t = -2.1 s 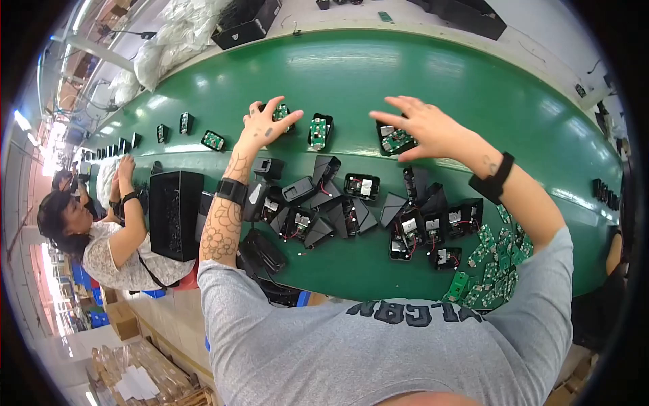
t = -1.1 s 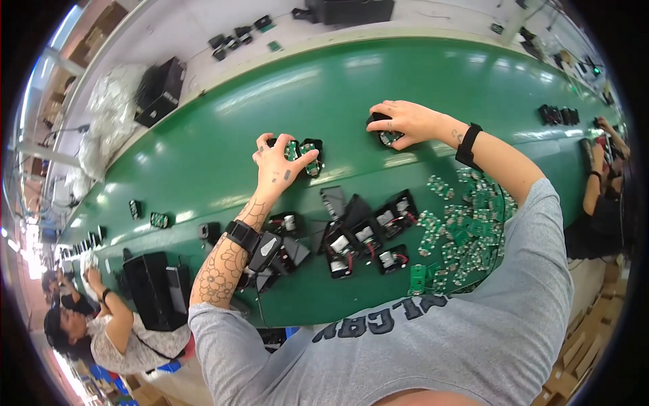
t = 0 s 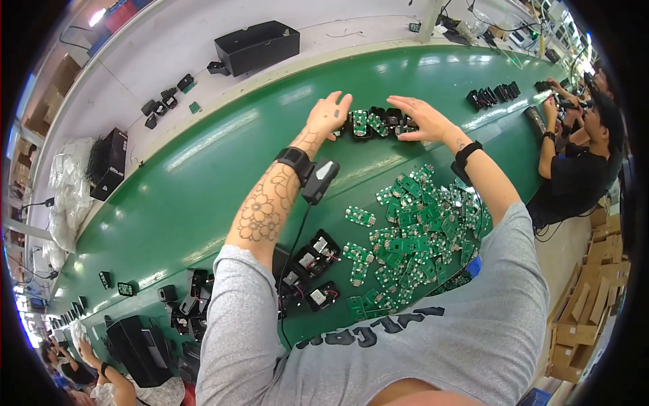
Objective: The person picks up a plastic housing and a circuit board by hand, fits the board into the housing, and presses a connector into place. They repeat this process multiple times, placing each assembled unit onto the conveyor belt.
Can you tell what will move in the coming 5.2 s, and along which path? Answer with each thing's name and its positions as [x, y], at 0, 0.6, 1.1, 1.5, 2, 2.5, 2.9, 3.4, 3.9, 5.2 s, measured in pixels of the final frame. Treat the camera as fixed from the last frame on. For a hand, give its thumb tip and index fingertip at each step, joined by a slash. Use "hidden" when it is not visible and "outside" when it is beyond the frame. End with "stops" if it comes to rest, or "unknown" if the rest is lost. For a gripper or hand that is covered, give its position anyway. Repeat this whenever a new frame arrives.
black plastic housing with green circuit board: [339, 127] [336, 122] [338, 123] [334, 114] [305, 239] [293, 308] [300, 301] [311, 293] [319, 285] [313, 273]
black plastic housing with green circuit board: [377, 122] [373, 124] [367, 130] [360, 136] [350, 145] stops
left hand: [351, 97]/[339, 95] [326, 125]/[338, 92] [328, 127]/[343, 90] [305, 111]/[306, 105] [284, 217]/[316, 201] [270, 314]/[279, 264] [309, 320]/[289, 254] [326, 312]/[295, 246] [325, 297]/[296, 248] [331, 283]/[300, 249]
right hand: [402, 137]/[389, 99] [382, 125]/[378, 115] [339, 124]/[339, 119] [334, 106]/[337, 103] [328, 265]/[315, 253] [328, 325]/[308, 313] [332, 308]/[318, 311] [314, 292]/[305, 270] [316, 291]/[306, 257] [328, 275]/[327, 271]

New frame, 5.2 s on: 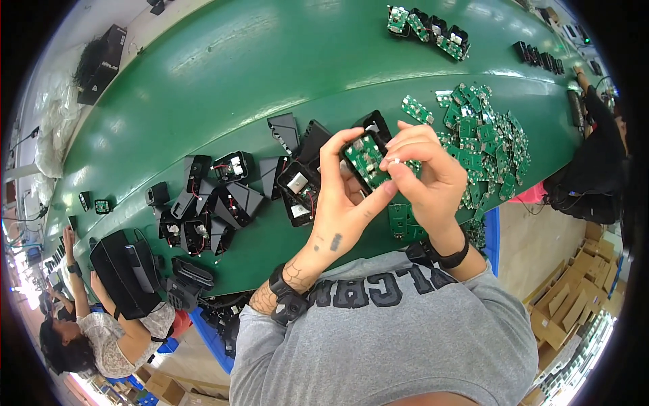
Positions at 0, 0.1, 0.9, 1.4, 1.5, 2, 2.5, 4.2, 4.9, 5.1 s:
black plastic housing with green circuit board: [369, 161] [370, 168] [360, 171] [366, 179] [366, 177] [363, 176] [379, 184] [448, 175] [434, 152] [331, 60]
left hand: [390, 179]/[353, 128] [385, 181]/[354, 139] [364, 187]/[357, 145] [365, 188]/[364, 147] [367, 187]/[363, 144] [369, 191]/[355, 142] [370, 192]/[371, 149] [443, 142]/[434, 102] [409, 129]/[410, 132] [312, 66]/[319, 64]
right hand: [388, 167]/[392, 161] [393, 166]/[393, 161] [384, 182]/[391, 178] [389, 184]/[389, 177] [389, 186]/[391, 179] [389, 187]/[393, 181] [393, 190]/[397, 184] [458, 183]/[463, 174] [436, 179]/[443, 164] [407, 239]/[401, 213]

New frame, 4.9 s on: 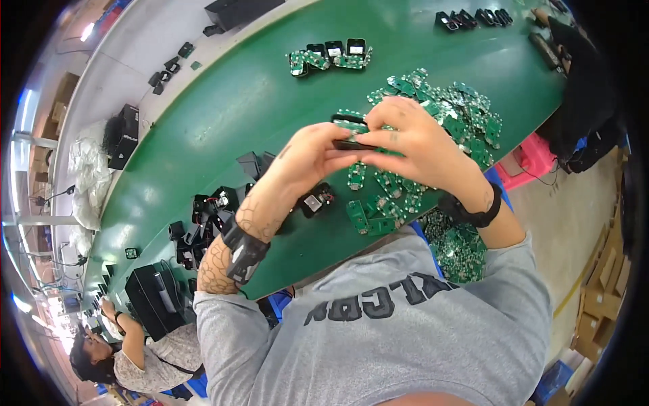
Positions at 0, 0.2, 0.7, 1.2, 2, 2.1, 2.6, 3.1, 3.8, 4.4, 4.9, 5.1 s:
black plastic housing with green circuit board: [351, 132] [243, 97] [225, 111] [210, 118] stops
black plastic housing with green circuit board: [298, 63] [298, 63] [298, 63] [281, 48] [269, 143] [272, 157] [286, 179] [286, 182] [287, 174] [274, 173] [259, 155] [269, 157]
left hand: [334, 123]/[341, 126] [236, 105]/[247, 101] [221, 112]/[220, 105] [301, 64]/[286, 55] [302, 157]/[293, 131] [301, 164]/[288, 133] [280, 194]/[280, 140] [276, 195]/[274, 145] [303, 200]/[273, 146] [301, 194]/[283, 162] [298, 176]/[276, 146] [311, 184]/[284, 145]
right hand: [375, 158]/[367, 140] [376, 230]/[350, 202] [372, 181]/[358, 152] [387, 131]/[374, 118] [305, 171]/[277, 134] [306, 180]/[276, 145] [299, 206]/[270, 166] [300, 208]/[272, 166] [296, 176]/[283, 150] [292, 187]/[279, 167] [294, 176]/[285, 148] [293, 182]/[286, 172]

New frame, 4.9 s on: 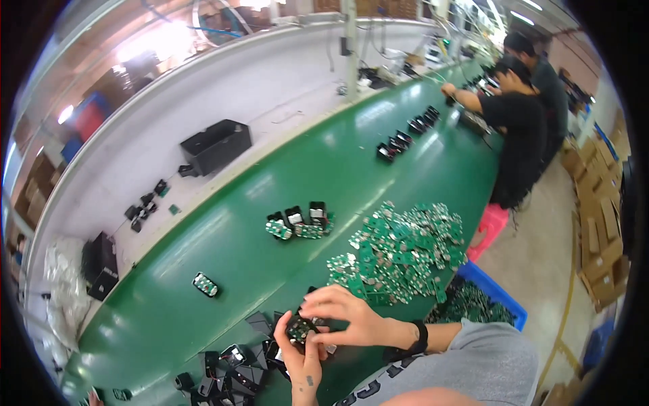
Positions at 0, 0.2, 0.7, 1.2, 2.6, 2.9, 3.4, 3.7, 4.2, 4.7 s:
black plastic housing with green circuit board: [301, 330] [306, 327] [312, 325] [276, 344] [292, 343] [293, 342] [299, 340] [296, 339] [298, 346] [291, 345]
left hand: [312, 334]/[287, 313] [323, 337]/[293, 311] [330, 328]/[294, 301] [302, 343]/[269, 317] [310, 345]/[282, 332] [311, 343]/[284, 332] [322, 341]/[292, 329] [317, 340]/[287, 329] [299, 344]/[288, 330] [298, 345]/[283, 331]
right hand: [315, 336]/[305, 317] [313, 340]/[307, 335] [321, 323]/[320, 316] [312, 332]/[310, 330] [319, 337]/[319, 336] [320, 336]/[321, 335] [324, 334]/[325, 332] [323, 332]/[322, 325] [324, 344]/[319, 335] [314, 341]/[313, 335]

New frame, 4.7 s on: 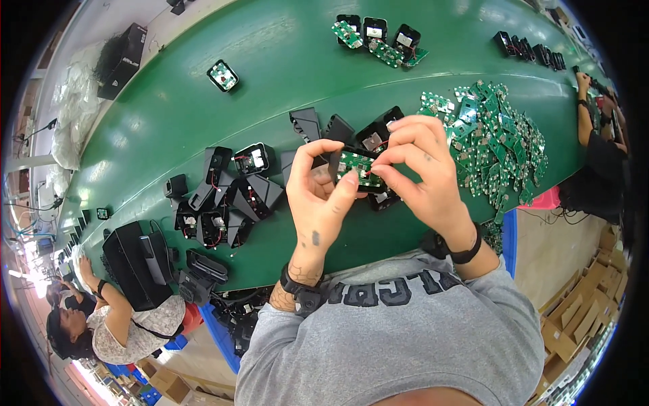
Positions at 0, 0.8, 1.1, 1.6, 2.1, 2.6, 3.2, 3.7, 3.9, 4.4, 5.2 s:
black plastic housing with green circuit board: [358, 170] [376, 126] [278, 67] [244, 77] stops
black plastic housing with green circuit board: [349, 31] [349, 31] [349, 31] [350, 40] [446, 71] [389, 94] [418, 49] [415, 51] [431, 58] [438, 69] [401, 49]
left hand: [353, 173]/[339, 145] [301, 135]/[283, 103] [264, 72]/[264, 53] [339, 42]/[324, 32] [388, 55]/[393, 26] [361, 71]/[355, 22] [396, 64]/[364, 1] [397, 82]/[366, 2] [397, 92]/[383, 8] [425, 112]/[397, 11] [430, 83]/[362, 2]
right hand: [377, 177]/[383, 169] [369, 193]/[351, 170] [407, 187]/[400, 178] [448, 180]/[445, 171] [419, 124]/[418, 94] [385, 135]/[392, 96] [406, 110]/[416, 42] [415, 106]/[410, 42] [454, 83]/[439, 1] [419, 73]/[402, 11] [430, 64]/[437, 57]

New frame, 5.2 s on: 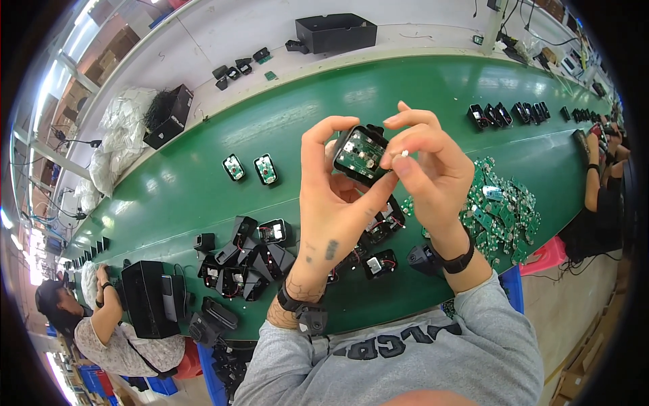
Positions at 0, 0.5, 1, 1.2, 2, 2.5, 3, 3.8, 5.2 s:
black plastic housing with green circuit board: [362, 155] [361, 154] [374, 165] [383, 169] [387, 190] [382, 204] [373, 164] [288, 164] [272, 158]
black plastic housing with green circuit board: [385, 126] [385, 126] [385, 126] [385, 126] [385, 126] [385, 126] [385, 126] [385, 126] [345, 138]
left hand: [391, 173]/[347, 120] [362, 173]/[345, 125] [377, 186]/[366, 136] [376, 185]/[375, 137] [360, 178]/[381, 157] [363, 183]/[390, 184] [367, 170]/[357, 127] [286, 161]/[277, 156] [343, 144]/[324, 102]
right hand: [391, 159]/[391, 154] [394, 168]/[396, 163] [404, 172]/[406, 169] [403, 174]/[406, 171] [421, 215]/[411, 203] [408, 210]/[405, 197] [403, 171]/[402, 160] [413, 179]/[403, 151] [391, 153]/[389, 137]

